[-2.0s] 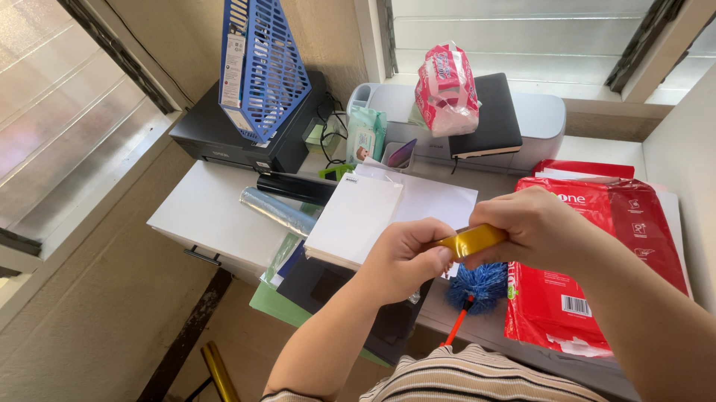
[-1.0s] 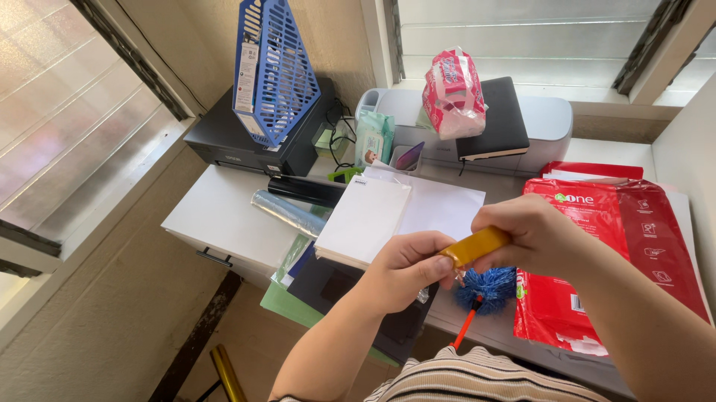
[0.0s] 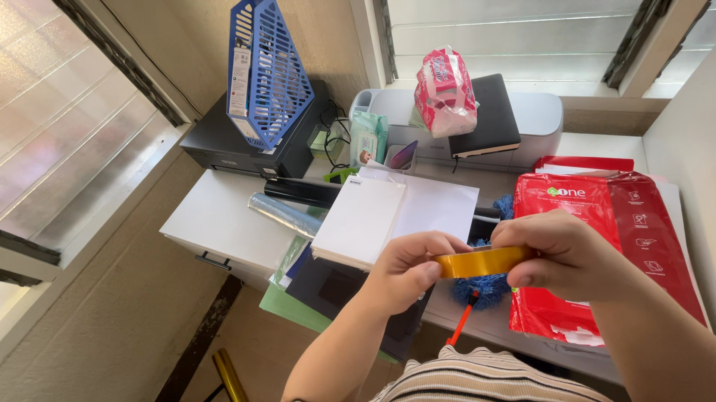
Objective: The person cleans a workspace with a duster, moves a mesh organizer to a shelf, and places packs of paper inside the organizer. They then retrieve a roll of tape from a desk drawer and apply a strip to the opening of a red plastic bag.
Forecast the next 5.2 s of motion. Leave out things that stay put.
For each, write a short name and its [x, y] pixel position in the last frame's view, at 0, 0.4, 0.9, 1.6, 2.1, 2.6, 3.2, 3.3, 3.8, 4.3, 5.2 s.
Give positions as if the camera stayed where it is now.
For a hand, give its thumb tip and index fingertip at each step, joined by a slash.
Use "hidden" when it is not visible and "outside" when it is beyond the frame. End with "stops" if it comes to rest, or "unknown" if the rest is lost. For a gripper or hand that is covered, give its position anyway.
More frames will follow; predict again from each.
yellow tape roll: [483, 261] [490, 267] [486, 272] [479, 255] [495, 266] [615, 234] [568, 228] [528, 232] [439, 261] [456, 270] [442, 270]
left hand: [442, 270]/[459, 271] [451, 287]/[476, 277] [449, 298]/[472, 280] [431, 267]/[451, 260] [473, 272]/[489, 267] [557, 238]/[569, 237] [545, 246]/[551, 246] [511, 250]/[518, 249] [406, 287]/[414, 286] [422, 291]/[440, 287] [430, 299]/[437, 292]
right hand: [517, 290]/[496, 270] [540, 281]/[505, 259] [543, 256]/[499, 259] [539, 224]/[488, 269] [514, 245]/[520, 285] outside/[642, 252] [613, 208]/[601, 255] [568, 211]/[562, 253] [495, 225]/[455, 257] [501, 237]/[493, 262] [466, 257]/[474, 270]

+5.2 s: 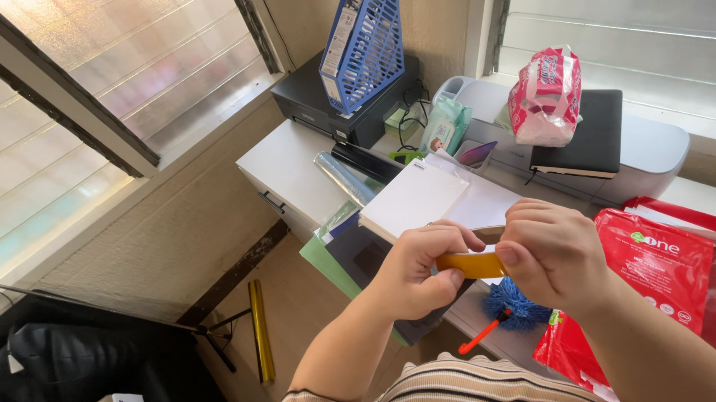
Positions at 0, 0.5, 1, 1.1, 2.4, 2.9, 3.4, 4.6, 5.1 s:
yellow tape roll: [477, 259] [481, 262] [479, 271] [478, 271] [512, 274] [540, 299] [584, 331] outside outside
left hand: [456, 282]/[465, 279] [457, 279]/[484, 282] [459, 288]/[469, 288] [456, 286]/[475, 289] [475, 276]/[488, 257] [531, 275]/[534, 274] [589, 283]/[587, 285] [703, 249]/[699, 244] outside/[694, 244]
right hand: [505, 251]/[510, 269] [497, 245]/[516, 263] [487, 254]/[522, 267] [485, 254]/[522, 266] [507, 242]/[545, 270] [570, 271]/[560, 287] [570, 363]/[588, 353] outside outside

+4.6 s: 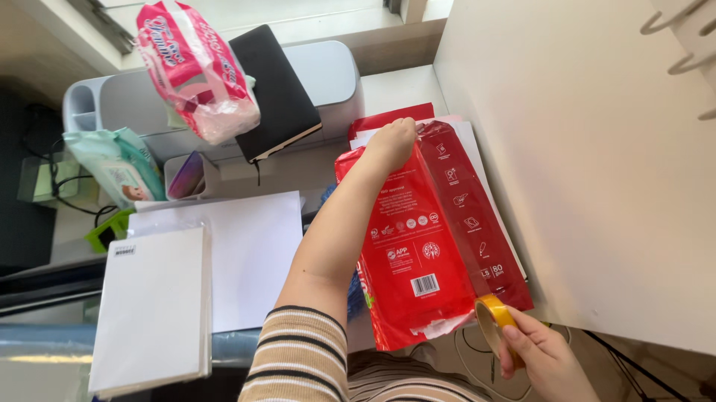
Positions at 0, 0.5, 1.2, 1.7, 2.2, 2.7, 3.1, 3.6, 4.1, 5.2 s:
yellow tape roll: [498, 331] [490, 306] [490, 304] [494, 306] [508, 334] [494, 342] [490, 345] [487, 347] [488, 353] [489, 354]
left hand: [418, 148]/[414, 144] [421, 132]/[411, 140] [414, 139]/[417, 139] [422, 157]/[421, 151] [424, 160]/[418, 145] [436, 166]/[420, 143] [437, 171]/[418, 141] [438, 194]/[428, 163] [465, 245]/[444, 198] [470, 339]/[467, 338]
right hand: [510, 333]/[488, 312] [500, 307]/[481, 295] [498, 302]/[478, 293] [506, 342]/[492, 327] [513, 354]/[511, 331] [503, 362]/[488, 336] stops

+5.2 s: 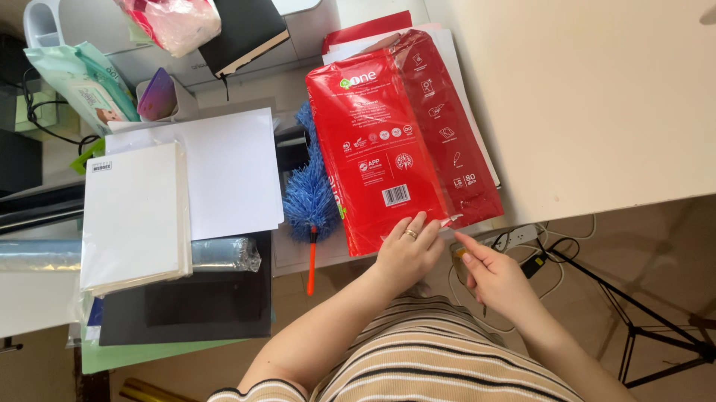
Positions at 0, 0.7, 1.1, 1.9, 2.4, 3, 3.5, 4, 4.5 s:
yellow tape roll: [460, 261] [456, 262] [454, 262] [460, 272] [460, 271] [460, 273] [397, 283] [396, 271] [405, 281]
red plastic paper-ream bag: [403, 140] [403, 140] [403, 140] [403, 140] [403, 140] [406, 149] [390, 137] [382, 139] [386, 134]
left hand: [440, 246]/[438, 246] [443, 251]/[441, 255] [467, 212]/[449, 166] [449, 222]/[462, 218] [462, 236]/[468, 202] [364, 225]/[351, 226] [320, 182]/[309, 178] [397, 237]/[399, 237] [399, 233]/[400, 231]
right hand: [469, 263]/[459, 243] [465, 264]/[454, 244] [462, 265]/[452, 246] [465, 264]/[457, 262] [467, 262]/[459, 272] [474, 282]/[467, 280] [416, 308]/[404, 289] [408, 304]/[401, 282] [396, 227]/[400, 212]

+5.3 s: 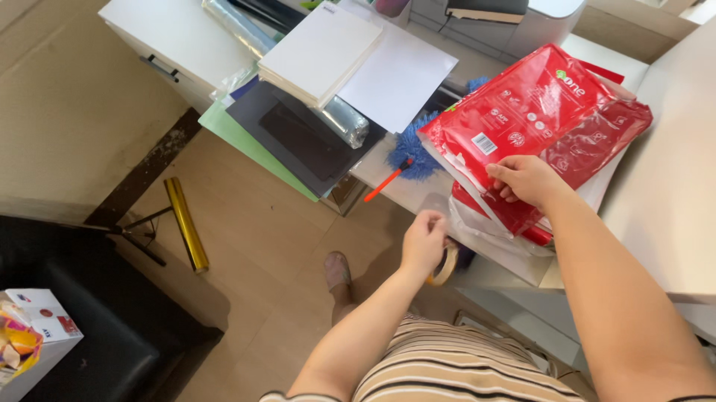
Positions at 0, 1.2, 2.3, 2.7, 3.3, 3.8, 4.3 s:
yellow tape roll: [444, 264] [466, 156] [595, 213] [606, 204] [625, 222] [713, 272] [604, 260]
red plastic paper-ream bag: [535, 136] [529, 115] [526, 134] [501, 178] [486, 179] [526, 126] [524, 144]
left hand: [444, 227]/[446, 226] [417, 117]/[419, 115] [466, 123]/[456, 119] [446, 212]/[458, 205] [457, 161]/[456, 167] [533, 154]/[530, 164] [422, 173]/[427, 163]
right hand: [486, 179]/[494, 186] [446, 185]/[467, 184] [584, 230]/[581, 229] [591, 229]/[588, 227] [613, 254]/[609, 247] [645, 292]/[637, 287] [574, 287]/[570, 276]

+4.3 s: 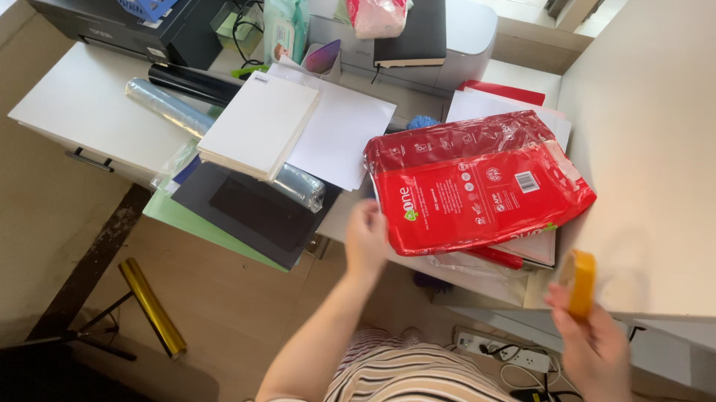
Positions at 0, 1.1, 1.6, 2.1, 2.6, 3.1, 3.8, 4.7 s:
yellow tape roll: [577, 285] [501, 191] [510, 190] [476, 192] [466, 194] [466, 195] [466, 206] [467, 196]
red plastic paper-ream bag: [477, 184] [493, 169] [498, 171] [498, 171] [495, 171] [495, 172] [498, 174] [502, 171]
left hand: [388, 228]/[390, 217] [405, 228]/[405, 218] [423, 219]/[420, 219] [438, 243]/[415, 228] [418, 244]/[412, 228] [420, 234]/[420, 234] [420, 232]/[424, 232] [428, 243]/[425, 244]
right hand: [559, 318]/[552, 306] [483, 219]/[493, 214] [491, 217]/[500, 213] [436, 235]/[467, 210] [440, 238]/[463, 217] [439, 239]/[465, 222] [451, 242]/[464, 227] [440, 237]/[465, 224]

